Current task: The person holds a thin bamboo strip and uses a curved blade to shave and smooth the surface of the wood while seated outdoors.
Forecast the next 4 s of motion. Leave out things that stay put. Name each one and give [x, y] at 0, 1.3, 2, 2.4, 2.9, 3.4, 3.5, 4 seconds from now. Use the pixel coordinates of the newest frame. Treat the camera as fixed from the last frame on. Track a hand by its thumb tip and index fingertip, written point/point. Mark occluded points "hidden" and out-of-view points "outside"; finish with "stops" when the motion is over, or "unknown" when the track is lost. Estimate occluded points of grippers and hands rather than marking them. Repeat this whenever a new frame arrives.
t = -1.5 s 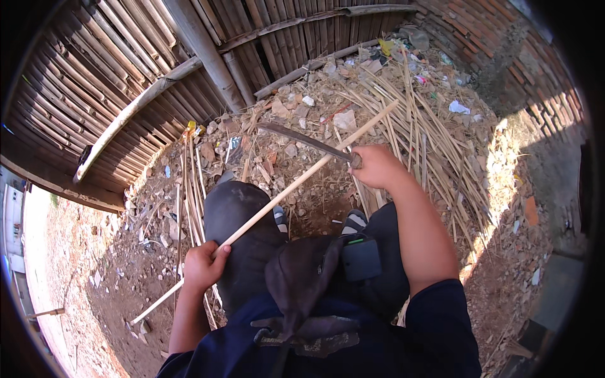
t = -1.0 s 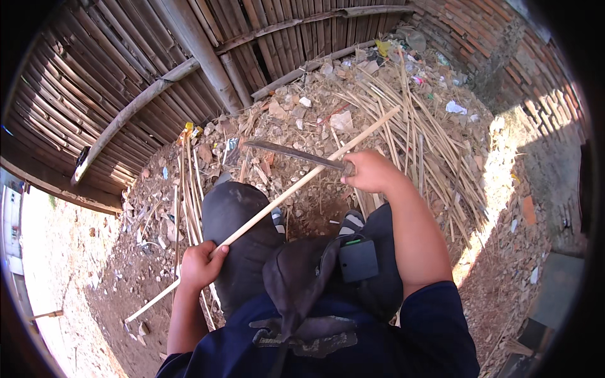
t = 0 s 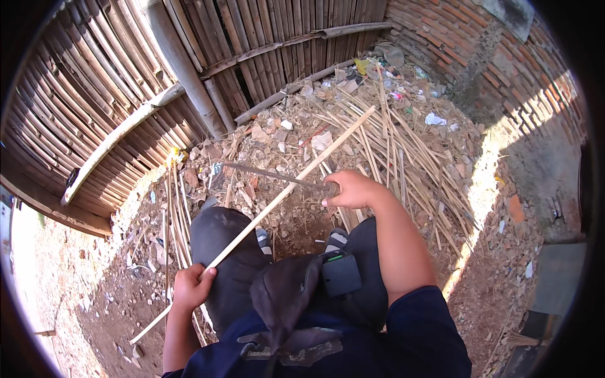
curved machete blade: [285, 179] [316, 142] [307, 152] [295, 166] [296, 162] stops
right hand: [328, 203]/[329, 184] [341, 177]/[345, 166] [339, 184]/[342, 169] [333, 191]/[334, 176] stops

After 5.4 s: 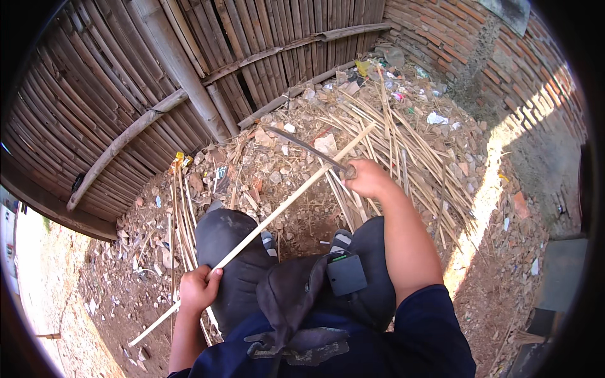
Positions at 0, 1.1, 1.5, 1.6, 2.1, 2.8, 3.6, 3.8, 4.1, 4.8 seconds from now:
curved machete blade: [311, 149] [283, 188] [298, 168] [290, 179] [287, 183] [294, 175] [305, 161] stops
right hand: [343, 183]/[347, 167] [330, 201]/[328, 184] [338, 193]/[340, 177] [337, 198]/[339, 183] [332, 200]/[333, 185] [335, 198]/[334, 180] [341, 190]/[344, 171] stops

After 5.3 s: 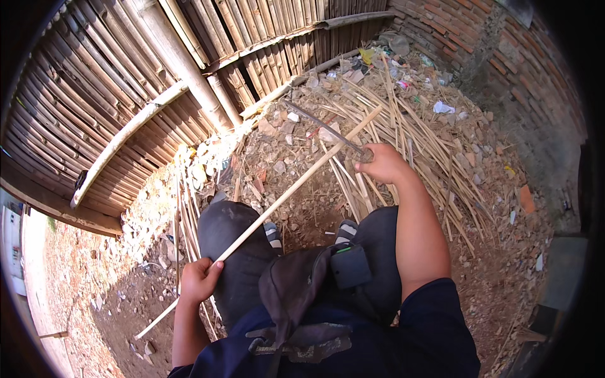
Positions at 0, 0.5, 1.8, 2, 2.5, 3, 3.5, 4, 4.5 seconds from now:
curved machete blade: [329, 129] [316, 136] [300, 159] [302, 157] stops
right hand: [355, 170]/[361, 155] [346, 173]/[349, 158] [338, 187]/[341, 174] [339, 187]/[344, 174] [340, 184]/[346, 171] stops

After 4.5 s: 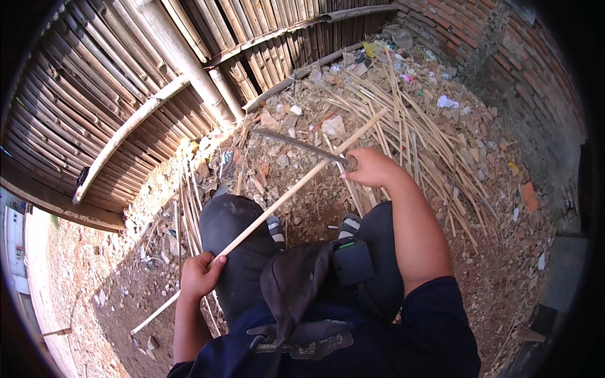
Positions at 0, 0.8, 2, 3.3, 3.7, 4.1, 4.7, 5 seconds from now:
thin bamboo strip: [262, 218] hidden [263, 218] [263, 218] [263, 217] [265, 215] [264, 179] [270, 183]
curved machete blade: [306, 146] [308, 147] [308, 148] [309, 149] [309, 147] [312, 141] [330, 112] [328, 108]
right hand: [343, 179]/[348, 161] [344, 180]/[349, 162] [344, 180]/[348, 164] [346, 180]/[349, 162] [346, 178]/[349, 161] [349, 171]/[351, 153] [359, 155]/[366, 140] [358, 150]/[365, 137]

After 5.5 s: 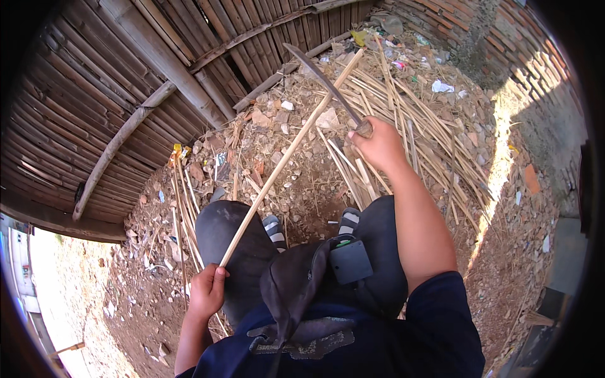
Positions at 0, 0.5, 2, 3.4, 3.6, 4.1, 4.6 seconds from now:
thin bamboo strip: [268, 183] [273, 179] [264, 220] [251, 255] [247, 260] stops
curved machete blade: [332, 89] [271, 163] [273, 173] [309, 129] [302, 147] [319, 115] [333, 113]
left hand: [222, 268]/[224, 277] [229, 265]/[228, 269] [220, 301]/[217, 303] [233, 290]/[231, 294] [231, 289]/[231, 295] [230, 286]/[231, 293] [227, 284]/[228, 294]
right hand: [350, 138]/[359, 125] [330, 173]/[326, 156] [320, 187]/[323, 173] [338, 163]/[342, 153] [340, 168]/[344, 157] [350, 158]/[355, 149] [359, 145]/[365, 139]

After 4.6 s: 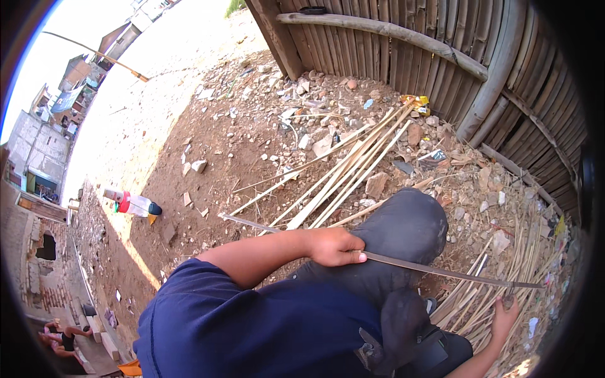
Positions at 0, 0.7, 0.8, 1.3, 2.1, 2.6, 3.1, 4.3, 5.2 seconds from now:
thin bamboo strip: [398, 263] [397, 259] [400, 260] [398, 259] [396, 254] [404, 254] [405, 253] [422, 241] [428, 240]
curved machete blade: [519, 263] [516, 261] [520, 264] [500, 248] [499, 244] [488, 250] [516, 254] [491, 247] [478, 232]
left hand: [366, 256]/[347, 255] [367, 256]/[348, 256] [368, 256]/[349, 256] [367, 255]/[345, 257] [367, 252]/[347, 256] [363, 249]/[344, 257] [364, 247]/[342, 255] [353, 248]/[345, 239] [362, 241]/[350, 237]
right hand: [499, 298]/[503, 299] [495, 297]/[505, 294] [498, 297]/[506, 295] [487, 293]/[494, 291] [488, 292]/[497, 285] [481, 296]/[488, 293] [491, 295]/[497, 292] [481, 298]/[490, 295] [471, 281]/[477, 273]

